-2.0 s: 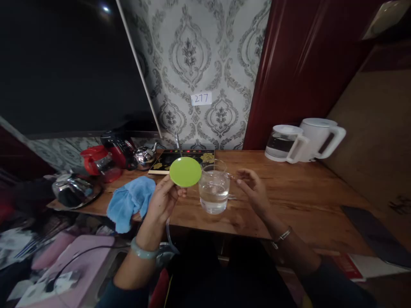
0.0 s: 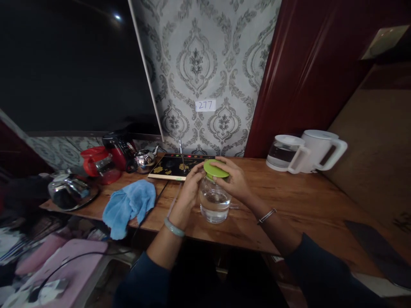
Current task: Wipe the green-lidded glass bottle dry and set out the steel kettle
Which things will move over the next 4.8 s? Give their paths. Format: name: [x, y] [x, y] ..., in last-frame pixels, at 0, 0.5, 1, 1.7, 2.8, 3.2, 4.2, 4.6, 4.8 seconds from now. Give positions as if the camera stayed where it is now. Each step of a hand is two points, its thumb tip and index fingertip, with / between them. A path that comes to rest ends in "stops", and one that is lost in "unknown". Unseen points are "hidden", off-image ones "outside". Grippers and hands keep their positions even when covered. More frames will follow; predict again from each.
green round lid: [216, 169] [216, 168] [215, 173] [215, 174] [214, 177] [215, 176] [216, 174] [219, 173] [219, 173]
blue cloth: [129, 205] [129, 205] [129, 205] [129, 205] [134, 199] [147, 190] [220, 218] [203, 210] [199, 188]
left hand: [209, 174]/[208, 165] [207, 169]/[208, 168] [211, 168]/[209, 168] [211, 171]/[209, 168] [136, 203]/[131, 202] [144, 194]/[138, 193] [220, 232]/[229, 219] [205, 222]/[195, 207] [196, 187]/[193, 177]
right hand: [212, 177]/[208, 164] [212, 176]/[208, 165] [207, 182]/[207, 169] [208, 188]/[207, 170] [210, 188]/[208, 170] [210, 189]/[209, 169] [213, 186]/[209, 168] [230, 186]/[226, 169] [230, 186]/[226, 173]

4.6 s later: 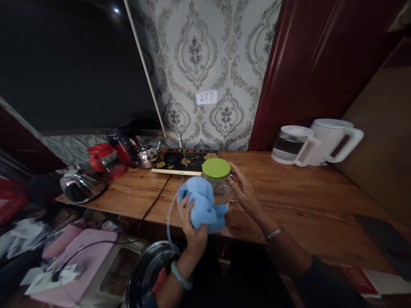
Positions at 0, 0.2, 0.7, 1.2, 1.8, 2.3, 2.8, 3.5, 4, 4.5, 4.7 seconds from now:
blue cloth: [201, 203] [196, 181] [198, 191] [207, 210] [212, 182] [215, 224] [263, 227] [237, 187] [233, 165] [236, 187] [236, 194]
left hand: [204, 214]/[194, 201] [195, 181]/[192, 171] [197, 182]/[199, 180] [204, 206]/[196, 198] [216, 199]/[207, 185] [218, 241]/[221, 221] [225, 220]/[226, 207] [232, 201]/[235, 207] stops
right hand: [229, 179]/[226, 162] [230, 179]/[225, 167] [230, 179]/[226, 169] [231, 179]/[227, 169] [228, 207]/[231, 186] [229, 234]/[238, 206] [269, 217]/[279, 196] [236, 183]/[234, 187] [235, 151]/[229, 156] [227, 167]/[222, 170] [235, 177]/[230, 183]

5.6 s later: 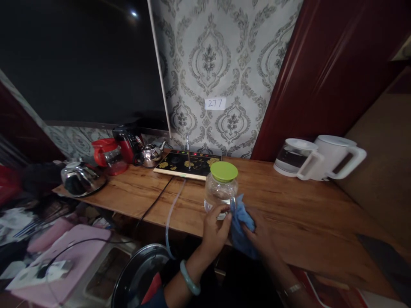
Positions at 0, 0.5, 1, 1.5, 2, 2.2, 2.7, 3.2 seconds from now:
green round lid: [224, 170] [224, 170] [224, 170] [223, 166] [246, 168] [262, 165] [273, 162] [271, 159]
clear glass bottle with handle: [221, 193] [222, 193] [222, 193] [222, 187] [243, 189] [257, 186] [265, 186] [263, 182]
blue cloth: [242, 225] [220, 250] [204, 189] [205, 206] [230, 211] [242, 208] [233, 208] [220, 212]
left hand: [229, 212]/[231, 211] [219, 237]/[209, 213] [204, 175]/[204, 169] [212, 207]/[197, 193] [233, 207]/[220, 192] [246, 203]/[233, 185] [235, 200]/[229, 192] [220, 208]/[214, 203]
right hand: [241, 221]/[239, 210] [237, 253]/[222, 218] [234, 214]/[234, 201] [233, 194]/[227, 203] [262, 192]/[256, 203] [277, 189]/[271, 201] [267, 211]/[263, 206] [253, 199]/[246, 191]

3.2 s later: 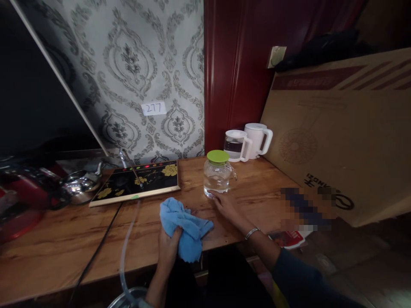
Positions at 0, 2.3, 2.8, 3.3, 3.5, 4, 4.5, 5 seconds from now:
green round lid: [218, 156] [216, 132] stops
clear glass bottle with handle: [217, 178] [215, 150] stops
blue cloth: [184, 227] hidden hidden [185, 216] [184, 229] [171, 252] outside [28, 267]
right hand: [213, 198]/[206, 191] [214, 161]/[210, 163] [214, 161]/[210, 163] [215, 167]/[212, 169] [215, 176]/[212, 177] [190, 219]/[186, 214] [171, 237]/[168, 231] [182, 237]/[179, 238]

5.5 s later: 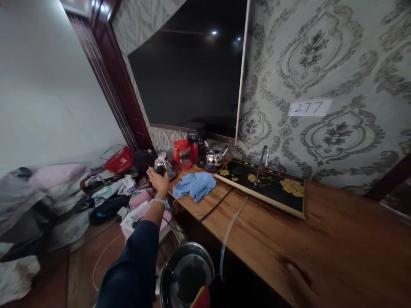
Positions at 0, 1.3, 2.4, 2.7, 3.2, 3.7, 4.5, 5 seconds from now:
steel kettle with black handle and glass lid: [164, 167] hidden [268, 218] [272, 217] [271, 220] [270, 219] [281, 227] [279, 228]
right hand: [287, 268]/[281, 261] [285, 255]/[274, 253] [286, 255]/[278, 236] [286, 253]/[281, 234] [285, 251]/[279, 238] [262, 235]/[259, 232] [297, 217]/[301, 237] [304, 226]/[304, 241]

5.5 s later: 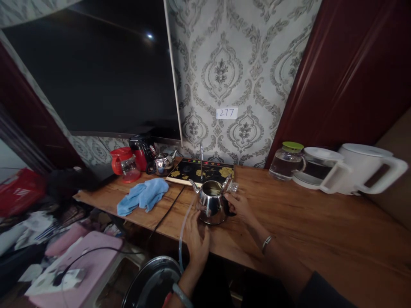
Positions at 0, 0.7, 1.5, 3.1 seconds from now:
left hand: [206, 225]/[200, 211] [204, 228]/[200, 214] [184, 165]/[189, 161] unknown
right hand: [224, 192]/[230, 204] [220, 189]/[228, 200] [221, 189]/[223, 201] [220, 190]/[219, 198]

